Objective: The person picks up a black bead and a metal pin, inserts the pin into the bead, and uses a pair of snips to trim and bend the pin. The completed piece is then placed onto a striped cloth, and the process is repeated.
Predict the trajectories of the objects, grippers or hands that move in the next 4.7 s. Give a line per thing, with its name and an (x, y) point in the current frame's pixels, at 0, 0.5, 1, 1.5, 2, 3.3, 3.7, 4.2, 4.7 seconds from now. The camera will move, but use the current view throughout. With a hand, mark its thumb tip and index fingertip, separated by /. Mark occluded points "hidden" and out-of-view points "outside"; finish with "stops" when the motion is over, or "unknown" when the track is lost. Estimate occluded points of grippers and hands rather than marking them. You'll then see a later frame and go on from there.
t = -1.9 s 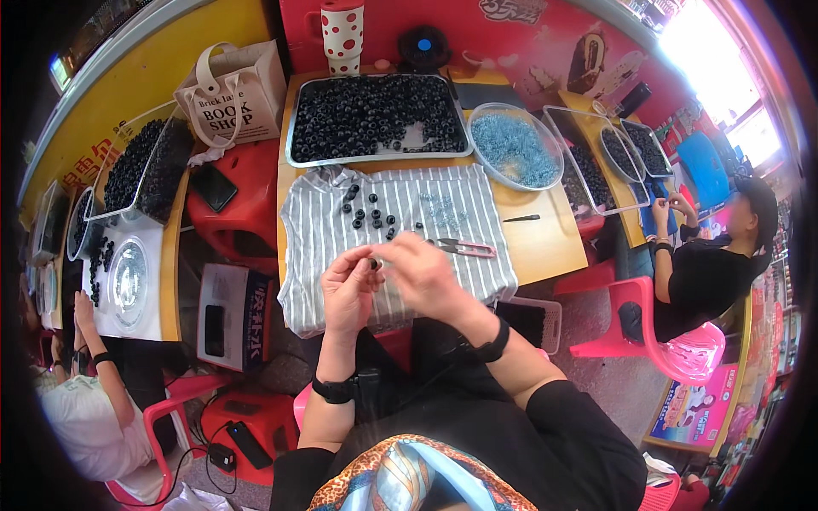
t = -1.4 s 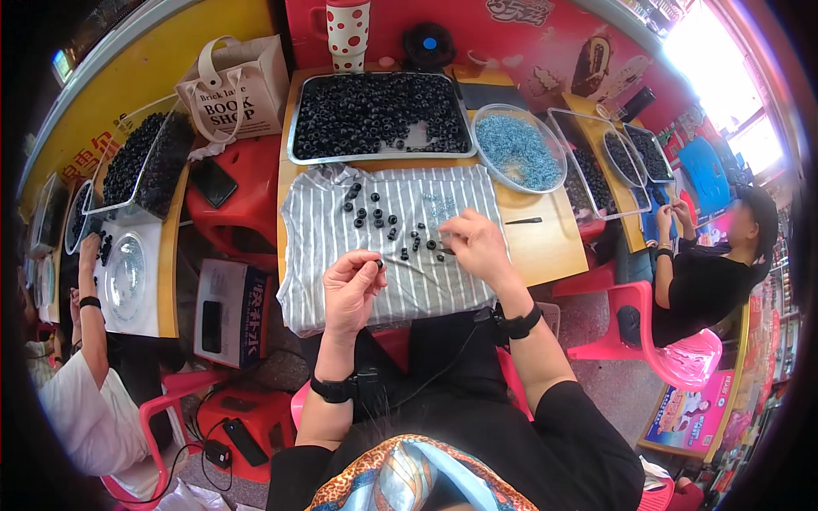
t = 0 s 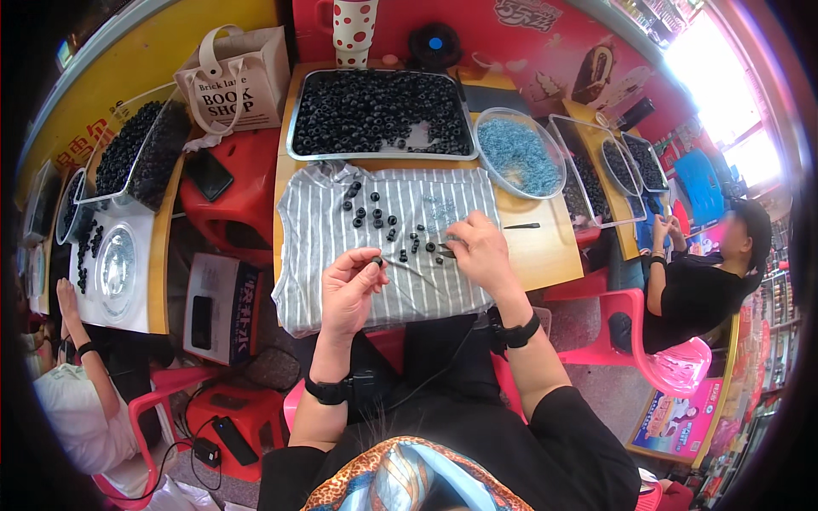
black bead: (378, 261) (378, 261) (377, 262) (391, 265) (385, 267) (396, 276) (400, 281) hidden hidden
left hand: (373, 265)/(377, 251) (372, 265)/(374, 251) (372, 267)/(375, 253) (384, 271)/(390, 256) (377, 269)/(386, 255) (388, 280)/(396, 265) (393, 281)/(400, 248) (386, 278)/(394, 252) (378, 271)/(390, 259)
right hand: (455, 240)/(454, 235) (476, 227)/(476, 224) (466, 228)/(465, 225) (402, 268)/(403, 266) (408, 252)/(408, 243) (395, 285)/(402, 278) (395, 298)/(391, 273) (482, 235)/(484, 229) (459, 234)/(460, 227)

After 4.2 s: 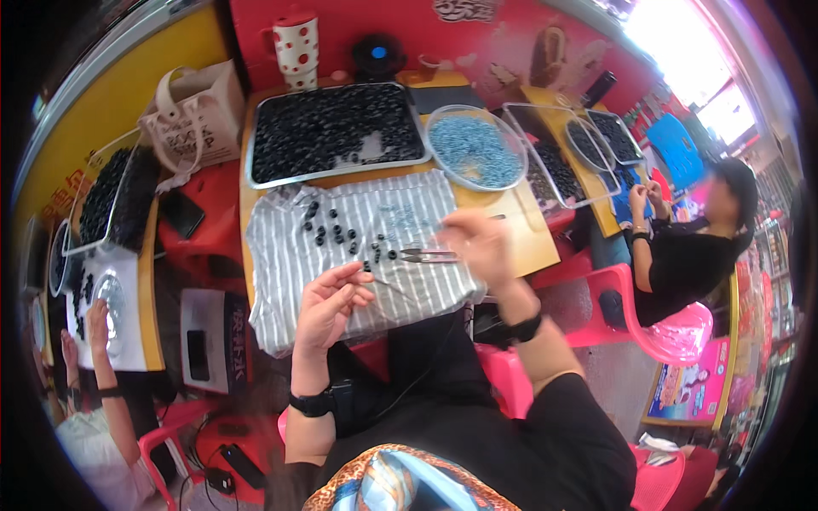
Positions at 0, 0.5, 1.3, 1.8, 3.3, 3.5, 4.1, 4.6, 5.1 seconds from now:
black bead: (392, 254) (392, 254) (343, 284) (345, 282) (338, 280) (338, 281) (344, 284) (350, 298) (362, 306)
right hand: (442, 235)/(444, 229) (422, 238)/(421, 231) (358, 290)/(352, 278) (434, 229)/(431, 223) (380, 263)/(373, 258) (377, 263)/(376, 256) (364, 289)/(367, 283) (362, 312)/(353, 291) (357, 318)/(358, 307)

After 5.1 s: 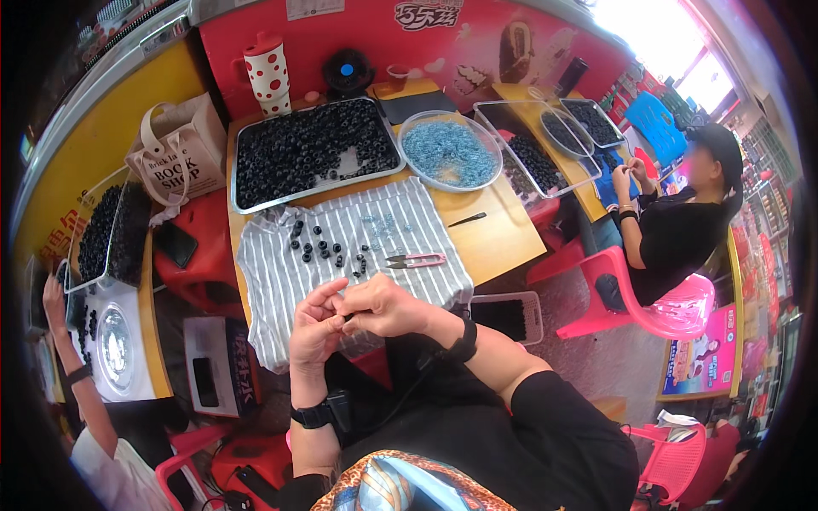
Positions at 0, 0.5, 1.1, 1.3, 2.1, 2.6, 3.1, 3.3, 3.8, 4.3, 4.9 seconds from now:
black bead: (346, 316) (517, 143) hidden hidden hidden hidden hidden hidden hidden hidden hidden
left hand: (343, 318)/(342, 279) (340, 304)/(346, 275) (335, 292)/(347, 282) (338, 295)/(349, 284) (339, 297)/(344, 282) (333, 296)/(339, 283) (333, 294)/(341, 283) (332, 295)/(338, 284) (337, 302)/(345, 290) (335, 294)/(343, 280) (331, 293)/(340, 280)
right hand: (349, 330)/(347, 319) (515, 153)/(524, 133) (363, 248)/(359, 238) (347, 242)/(345, 234) (400, 239)/(395, 233) (408, 236)/(404, 232) (372, 275)/(369, 270) (350, 295)/(349, 293) (348, 305)/(351, 304) (370, 244)/(370, 244) (373, 247)/(370, 249)

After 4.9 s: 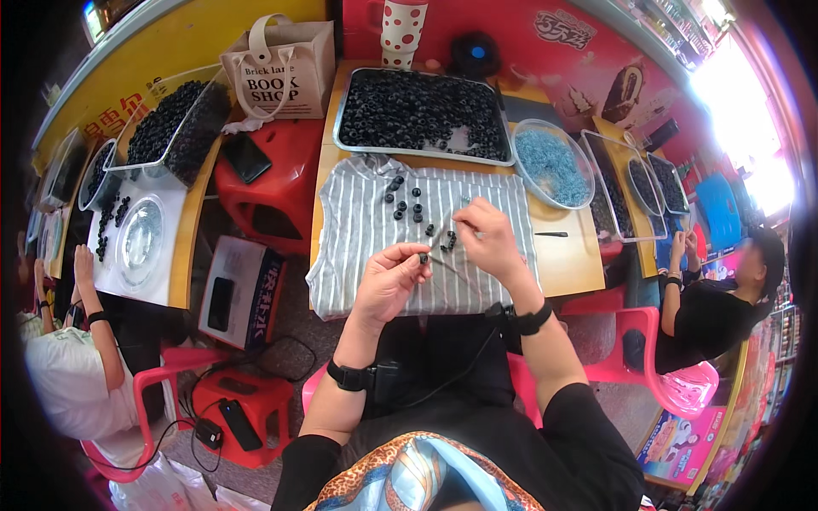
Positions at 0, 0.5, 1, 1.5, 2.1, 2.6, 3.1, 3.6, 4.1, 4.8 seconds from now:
left hand: (413, 257)/(426, 248) (415, 258)/(426, 248) (418, 261)/(428, 250) (419, 263)/(425, 254) (417, 261)/(424, 253) (420, 264)/(422, 236) (425, 271)/(430, 242) (407, 261)/(417, 247) (417, 260)/(428, 250) (417, 259)/(427, 249)
right hand: (465, 227)/(461, 228) (437, 263)/(434, 256) (433, 270)/(435, 262) (432, 275)/(434, 269) (434, 271)/(436, 266) (429, 279)/(422, 261) (463, 269)/(464, 256) (532, 218)/(533, 210) (447, 237)/(451, 232) (473, 232)/(472, 224)

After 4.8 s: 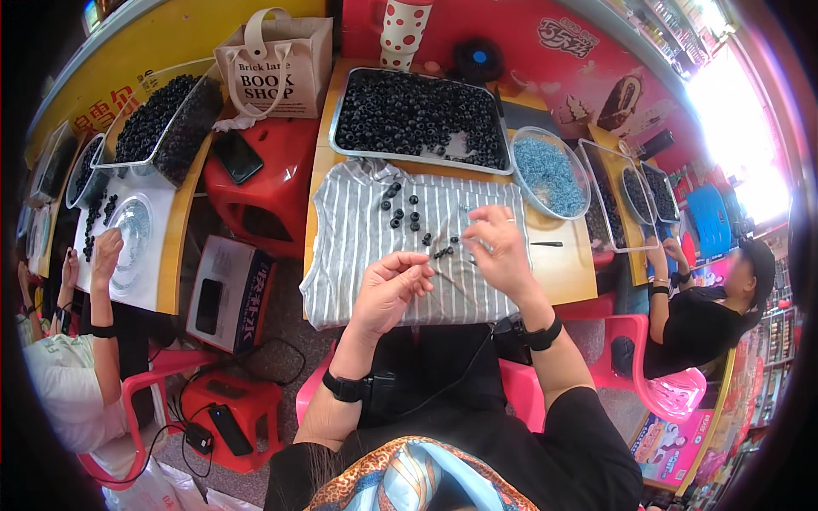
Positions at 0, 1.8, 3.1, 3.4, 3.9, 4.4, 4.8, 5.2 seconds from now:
left hand: (414, 269)/(425, 258) (436, 258)/(433, 245) (461, 278)/(463, 269) (456, 284)/(457, 278) (455, 288)/(456, 281) (460, 287)/(459, 283) (460, 289)/(455, 284) (463, 296)/(462, 287)
right hand: (471, 241)/(471, 234) (463, 227)/(463, 217) (472, 274)/(473, 274) (468, 281)/(467, 276) (464, 286)/(466, 280) (469, 288)/(470, 282) (470, 288)/(474, 282) unknown

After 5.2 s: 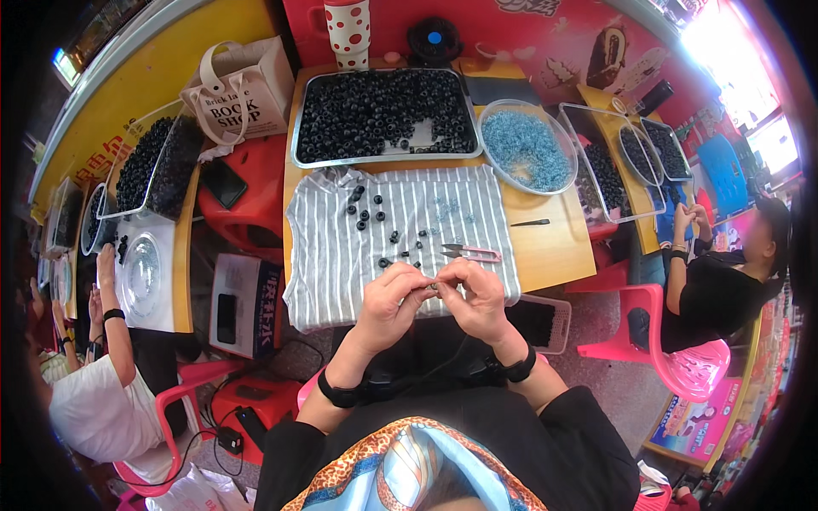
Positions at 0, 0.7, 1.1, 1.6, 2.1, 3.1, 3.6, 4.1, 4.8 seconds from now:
black bead: (383, 263) (383, 263) (383, 263) (383, 263) (398, 265) (400, 273) (387, 263) (399, 263) (401, 266)
small light-blue metal pin: (433, 285) (433, 268) hidden hidden hidden hidden hidden hidden hidden
left hand: (432, 292)/(428, 283) (428, 271)/(427, 267) (425, 278)/(427, 273) (358, 260)/(355, 245) (397, 270)/(398, 262) (394, 273)/(403, 265) (381, 264)/(390, 255) (391, 264)/(398, 252) (395, 268)/(400, 256)

